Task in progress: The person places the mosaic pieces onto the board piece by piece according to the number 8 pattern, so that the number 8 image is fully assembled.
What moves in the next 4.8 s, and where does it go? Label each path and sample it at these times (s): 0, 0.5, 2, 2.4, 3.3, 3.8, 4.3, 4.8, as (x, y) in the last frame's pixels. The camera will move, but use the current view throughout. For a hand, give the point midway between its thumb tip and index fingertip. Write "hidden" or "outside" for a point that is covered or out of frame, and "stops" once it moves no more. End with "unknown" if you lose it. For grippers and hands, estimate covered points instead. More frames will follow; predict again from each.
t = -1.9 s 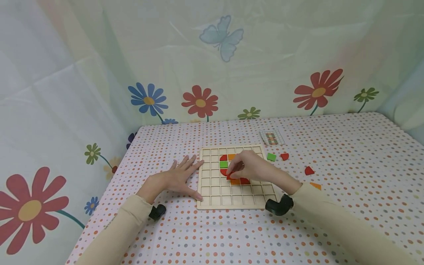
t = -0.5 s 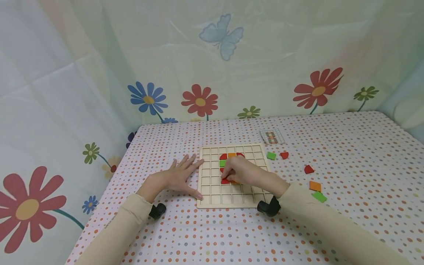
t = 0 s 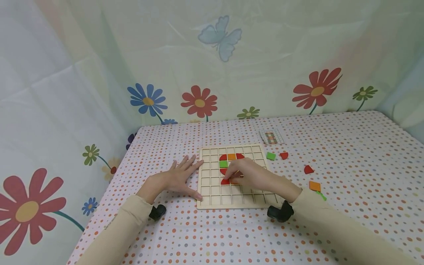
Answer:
green square tile: (323, 196) (323, 196) (305, 195) (295, 188) (247, 189) stops
right hand: (239, 182) (284, 178) (313, 195) (303, 187) (253, 187) (251, 191) stops

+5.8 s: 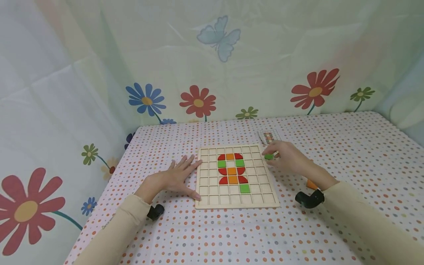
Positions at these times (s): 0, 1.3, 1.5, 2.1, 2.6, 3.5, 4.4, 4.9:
green square tile: (269, 156) (269, 156) (270, 157) (271, 157) (262, 158) (224, 188) stops
right hand: (273, 160) (276, 159) (277, 158) (279, 158) (269, 158) (229, 188) stops

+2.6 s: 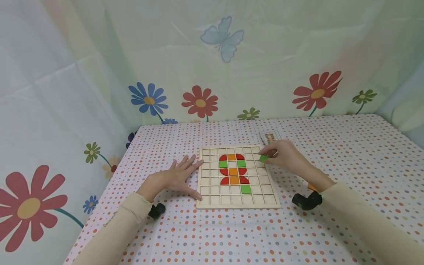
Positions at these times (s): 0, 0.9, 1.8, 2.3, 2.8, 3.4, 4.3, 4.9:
green square tile: (264, 158) (225, 188) stops
right hand: (270, 159) (230, 188) (230, 191) (230, 191) (231, 191) (256, 191) (314, 170) (314, 170)

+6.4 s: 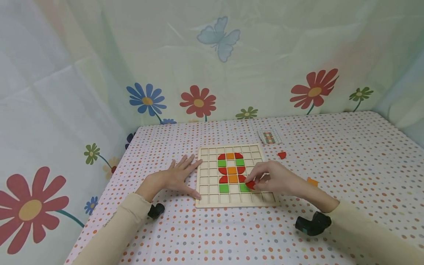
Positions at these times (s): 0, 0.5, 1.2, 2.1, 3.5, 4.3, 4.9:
red quarter-circle tile: (250, 185) (223, 197) stops
right hand: (259, 185) (233, 197) (231, 198) (232, 196) (288, 154) stops

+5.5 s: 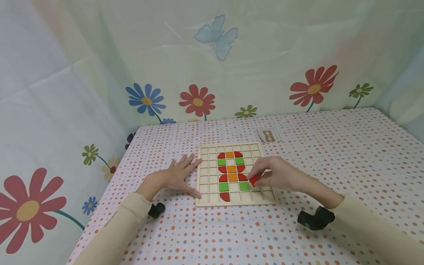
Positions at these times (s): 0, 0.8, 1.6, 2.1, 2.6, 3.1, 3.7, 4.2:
red quarter-circle tile: (254, 180) (245, 194) stops
right hand: (260, 183) (250, 197) (249, 198) (252, 195) (252, 196) (280, 185) (321, 179) (320, 179)

